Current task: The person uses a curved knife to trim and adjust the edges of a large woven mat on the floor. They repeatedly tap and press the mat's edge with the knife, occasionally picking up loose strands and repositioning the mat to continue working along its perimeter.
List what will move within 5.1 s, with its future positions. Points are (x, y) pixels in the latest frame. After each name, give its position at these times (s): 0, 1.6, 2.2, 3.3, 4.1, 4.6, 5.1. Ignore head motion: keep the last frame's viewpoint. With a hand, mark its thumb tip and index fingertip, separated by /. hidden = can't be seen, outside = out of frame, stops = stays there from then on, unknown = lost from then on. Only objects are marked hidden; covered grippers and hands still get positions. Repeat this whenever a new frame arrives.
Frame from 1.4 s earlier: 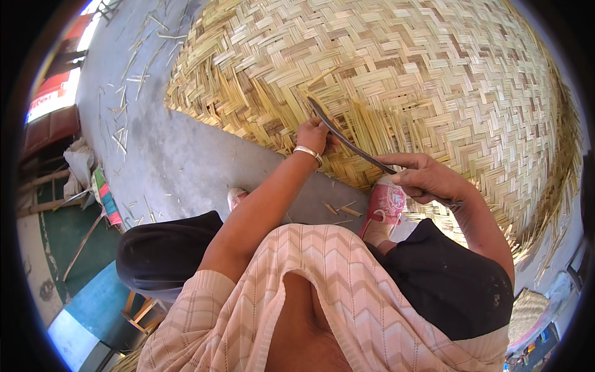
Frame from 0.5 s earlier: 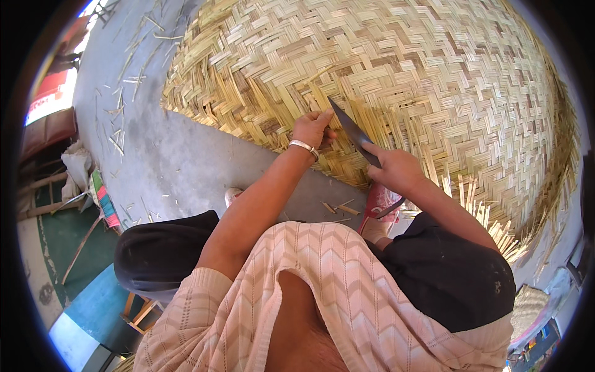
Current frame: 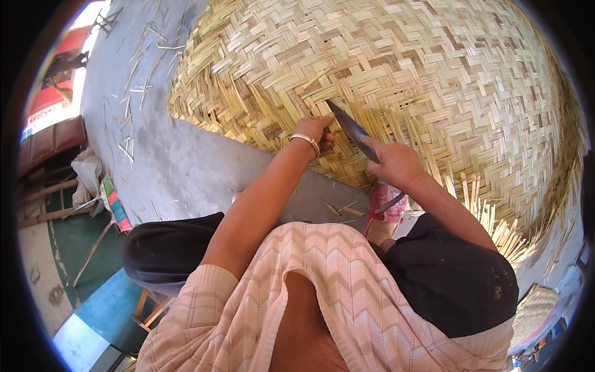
long curved dark knife: (359, 139) (382, 124) (384, 118) (377, 148) (376, 146) (413, 131) (372, 163)
left hand: (333, 114)/(331, 124) (334, 98)/(328, 92) (348, 114)/(343, 113) (343, 117)/(342, 125) (351, 133)/(336, 139) (343, 115)/(338, 118) (362, 122)/(363, 127)
right hand: (373, 164)/(365, 138) (417, 148)/(405, 127) (419, 161)/(407, 139) (394, 180)/(391, 156) (392, 176)/(385, 151) (440, 180)/(433, 148) (415, 209)/(399, 184)

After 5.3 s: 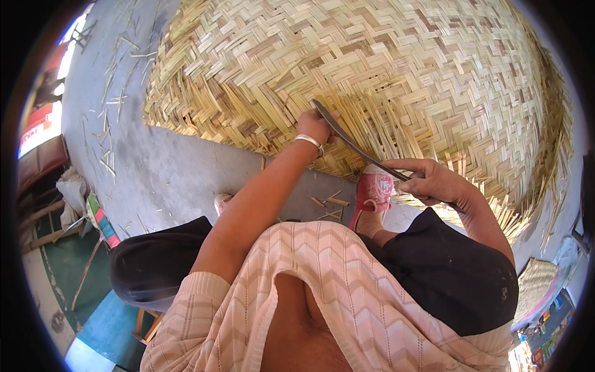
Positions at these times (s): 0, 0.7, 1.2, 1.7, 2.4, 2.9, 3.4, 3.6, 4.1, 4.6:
long curved dark knife: (357, 149) (368, 142) (365, 141) (367, 137) (224, 58) (189, 105) (141, 117) (208, 102) (192, 91) (230, 58)
left hand: (334, 112)/(335, 120) (330, 108)/(331, 118) (334, 115)/(332, 125) (344, 127)/(327, 136) (351, 149)/(343, 150) (222, 185)/(215, 178) (166, 160)/(172, 172) (208, 199)/(212, 205) (228, 197)/(233, 203) (192, 208)/(198, 211)
right hand: (400, 189)/(385, 166) (389, 178)/(384, 151) (386, 175)/(379, 146) (392, 175)/(381, 145) (307, 108)/(267, 78) (238, 103)/(207, 96) (189, 110)/(156, 110) (244, 96)/(222, 93) (237, 93)/(210, 84) (261, 70)/(245, 55)

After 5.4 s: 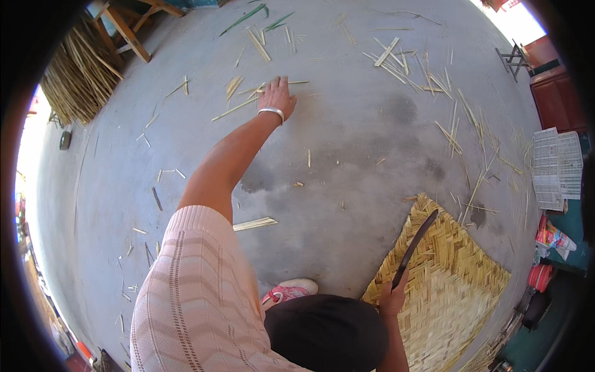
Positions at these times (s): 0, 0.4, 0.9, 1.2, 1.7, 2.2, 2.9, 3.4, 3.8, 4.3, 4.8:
long curved dark knife: (411, 249) (405, 247) (404, 246) (403, 247) (398, 295) outside outside outside outside outside (383, 351)
short flat reed strip: (258, 44) (258, 43) (275, 75) (278, 136) (279, 138) (388, 224) (422, 274) (423, 273) (419, 273) (417, 276) (419, 271)
left hand: (293, 96)/(284, 77) (282, 75)/(270, 54) (281, 120)/(275, 104) (276, 159)/(265, 152) (279, 150)/(274, 149) (375, 228)/(377, 220) (405, 272)/(402, 269) (400, 274)/(398, 269) (397, 275)/(395, 270) (395, 278)/(395, 271) (411, 271)/(408, 265)
right hand: (389, 281)/(408, 268) (381, 278)/(401, 265) (379, 280)/(398, 268) (381, 277)/(400, 264) (376, 327)/(391, 314) outside outside outside outside outside outside/(375, 362)

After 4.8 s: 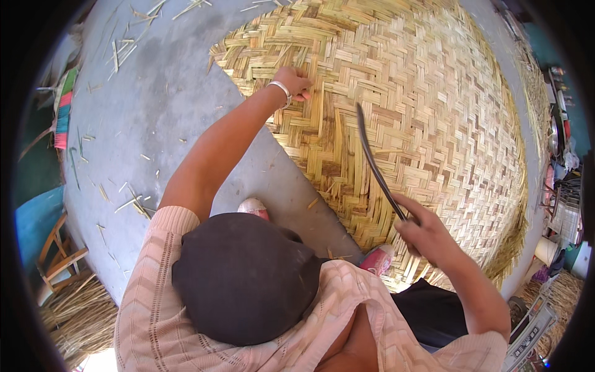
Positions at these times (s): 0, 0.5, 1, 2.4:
long curved dark knife: (377, 175) (335, 113) (333, 110) (336, 123)
left hand: (315, 81)/(309, 81) (310, 77)/(304, 81) (310, 67)/(303, 77) (317, 84)/(299, 85)
right hand: (397, 224)/(392, 195) (348, 149)/(344, 134) (345, 142)/(345, 135) (348, 166)/(349, 151)

